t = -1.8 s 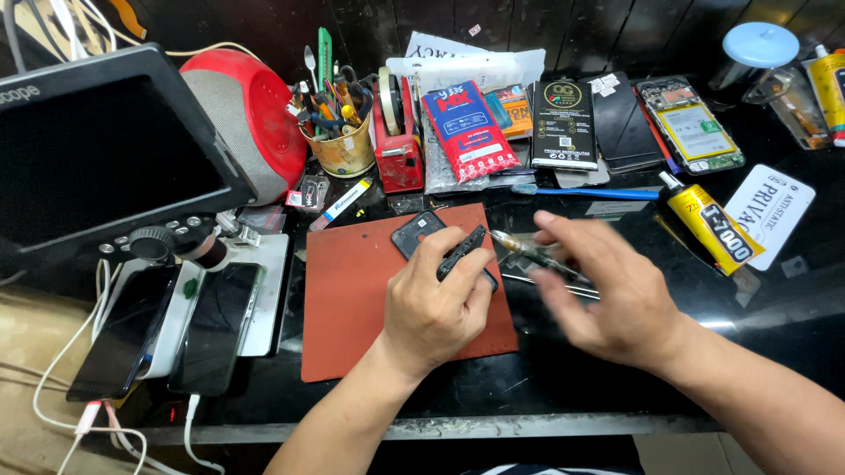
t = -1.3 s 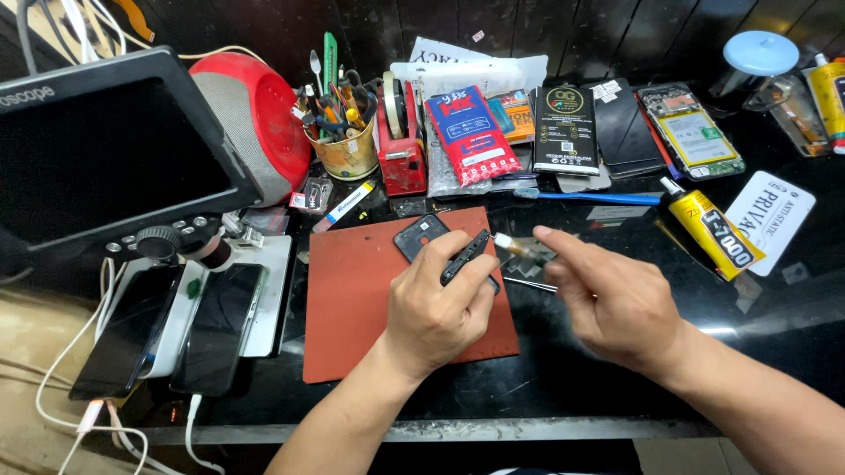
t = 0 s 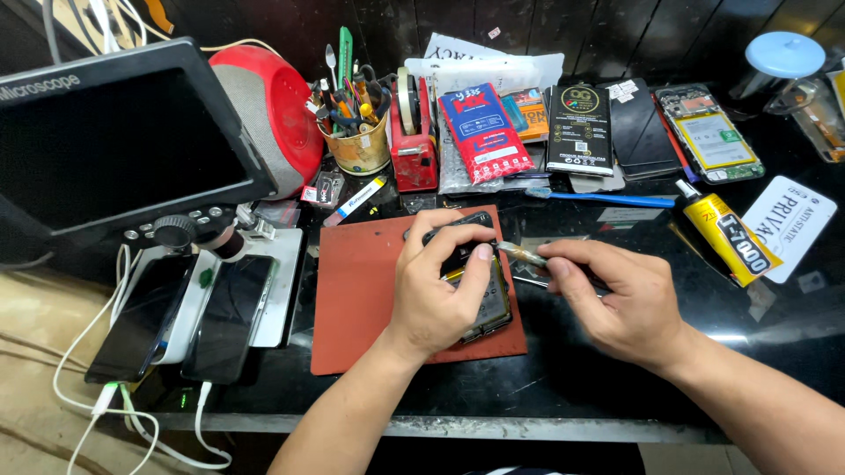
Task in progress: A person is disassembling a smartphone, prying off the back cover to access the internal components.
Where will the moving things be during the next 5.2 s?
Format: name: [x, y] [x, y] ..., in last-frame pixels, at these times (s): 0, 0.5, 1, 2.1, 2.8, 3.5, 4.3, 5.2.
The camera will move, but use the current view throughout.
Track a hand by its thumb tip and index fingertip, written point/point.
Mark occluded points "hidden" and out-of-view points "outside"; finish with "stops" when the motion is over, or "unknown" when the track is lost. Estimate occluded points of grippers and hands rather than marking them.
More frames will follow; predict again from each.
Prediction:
opened smartphone with exposed battery: [473, 288] [476, 289] [474, 291] [475, 288] [445, 232] [454, 231] stops
metal craft knife pry tool: [544, 263] [542, 269] [535, 275] [540, 271] [512, 265] [512, 268] [510, 269] [503, 266]
left hand: [482, 247]/[490, 231] [485, 248]/[488, 241] [481, 246]/[484, 248] [476, 242]/[483, 242] [455, 236]/[434, 181] [462, 233]/[450, 184] [460, 234]/[449, 186] [455, 236]/[448, 190]
right hand: [560, 260]/[542, 254] [544, 266]/[528, 255] [533, 274]/[521, 266] [535, 274]/[527, 262] [509, 272]/[507, 248] [501, 275]/[500, 243] [501, 275]/[491, 243] [500, 274]/[487, 235]

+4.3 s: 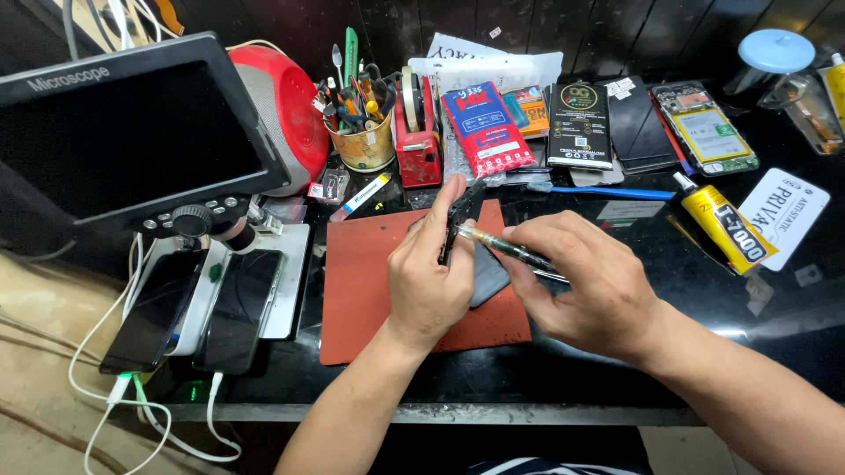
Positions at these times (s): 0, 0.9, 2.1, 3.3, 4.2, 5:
opened smartphone with exposed battery: [461, 222] [460, 222] [378, 242] [431, 284] [405, 254] [479, 242]
metal craft knife pry tool: [515, 252] [508, 250] [518, 264] [500, 270] [503, 245] [541, 236]
left hand: [466, 222]/[455, 175] [461, 225]/[454, 179] [387, 230]/[343, 206] [429, 288]/[423, 238] [406, 248]/[378, 204] [486, 236]/[490, 225]
right hand: [507, 260]/[497, 227] [505, 258]/[492, 221] [508, 268]/[501, 254] [500, 275]/[481, 266] [498, 244]/[487, 227] [535, 235]/[527, 220]

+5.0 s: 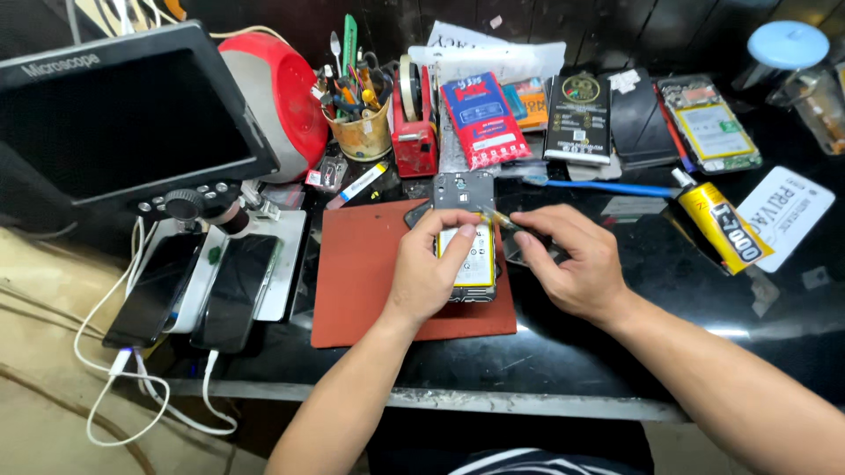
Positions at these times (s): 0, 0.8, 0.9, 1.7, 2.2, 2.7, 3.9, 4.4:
metal craft knife pry tool: [526, 234] [507, 251] [507, 251] [500, 253] [503, 254] [519, 253] [507, 262] [502, 256]
left hand: [474, 232]/[478, 221] [461, 236]/[462, 231] [460, 235]/[463, 231] [455, 231]/[462, 224] [456, 232]/[463, 225] [456, 250]/[484, 240] [467, 255]/[485, 259] [467, 254]/[480, 259]
right hand: [520, 233]/[513, 218] [500, 248]/[494, 236] [502, 247]/[495, 236] [496, 250]/[489, 239] [496, 251]/[489, 239] [510, 252]/[505, 242] [502, 274]/[495, 224] [518, 257]/[500, 234]

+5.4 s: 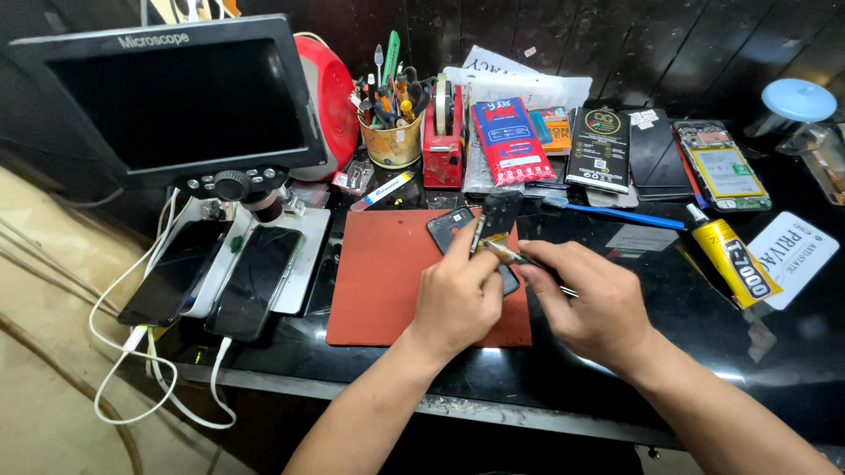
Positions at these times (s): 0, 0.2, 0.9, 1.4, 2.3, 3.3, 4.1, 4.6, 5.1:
opened smartphone with exposed battery: [494, 235] [483, 252] [478, 253] [481, 252] [479, 245] [479, 246] [476, 231] [484, 231] [488, 232]
metal craft knife pry tool: [529, 267] [541, 262] [533, 265] [532, 268] [531, 266] [536, 268] [549, 252] stops
left hand: [490, 266]/[507, 261] [480, 254]/[495, 243] [491, 251]/[494, 247] [466, 243]/[475, 257] [483, 240]/[490, 240] [481, 242]/[489, 243] [476, 256]/[505, 252] [484, 262]/[509, 261] [486, 264]/[511, 262]
right hand: [521, 267]/[516, 247] [539, 259]/[529, 249] [532, 259]/[522, 250] [533, 264]/[524, 253] [533, 271]/[525, 255] [533, 269]/[527, 257] [543, 253]/[541, 240] [562, 248]/[550, 222] [545, 257]/[543, 216]

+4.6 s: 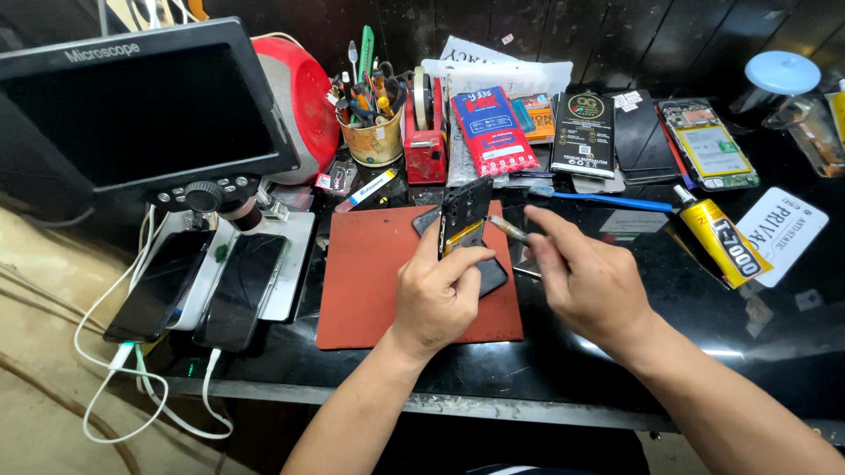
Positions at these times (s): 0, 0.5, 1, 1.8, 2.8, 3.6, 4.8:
opened smartphone with exposed battery: [463, 227] [468, 228] [468, 228] [455, 241] [465, 249] [466, 248] [483, 236]
metal craft knife pry tool: [531, 241] [531, 244] [529, 241] [537, 249] [528, 263] [532, 264] [544, 237]
left hand: [466, 259]/[490, 256] [468, 260]/[492, 257] [464, 263]/[490, 260] [451, 249]/[476, 241] [469, 244]/[477, 241] [467, 241]/[481, 237] [482, 265]/[506, 258]
right hand: [542, 240]/[529, 214] [527, 250]/[521, 208] [539, 237]/[526, 206] [539, 253]/[526, 240] [525, 262]/[516, 249] [523, 263]/[517, 249] [546, 242]/[541, 228]

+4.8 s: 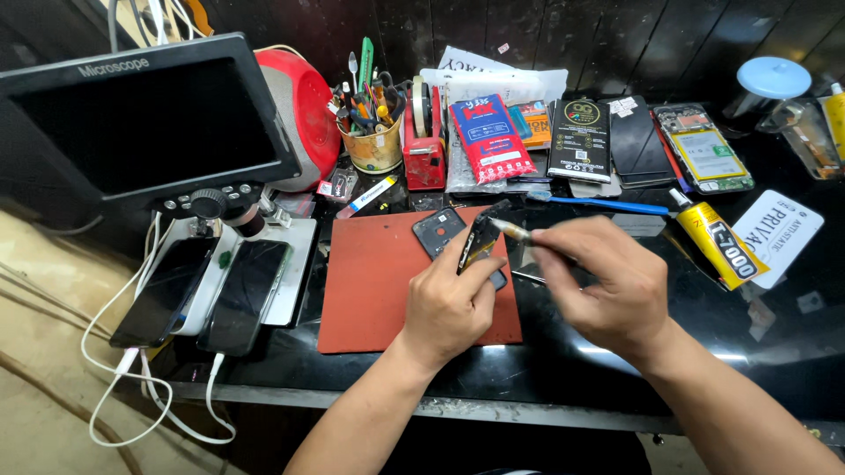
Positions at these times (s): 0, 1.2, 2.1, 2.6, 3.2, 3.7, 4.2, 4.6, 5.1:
opened smartphone with exposed battery: [479, 240] [482, 241] [464, 263] [466, 261] [466, 261] [468, 254] [479, 248] stops
metal craft knife pry tool: [537, 240] [545, 250] [521, 272] [519, 274] [521, 275] [534, 260] [540, 248] stops
left hand: [478, 269]/[502, 261] [484, 270]/[494, 270] [470, 260]/[471, 254] [462, 257]/[473, 254] [464, 253]/[479, 252] [469, 260]/[491, 251] [474, 275]/[495, 271] stops
right hand: [539, 245]/[533, 232] [539, 256]/[543, 217] [510, 275]/[505, 260] [512, 280]/[506, 264] [515, 280]/[506, 264] [528, 268]/[525, 253] [533, 255]/[528, 242] [538, 257]/[537, 216] [529, 260]/[524, 220]

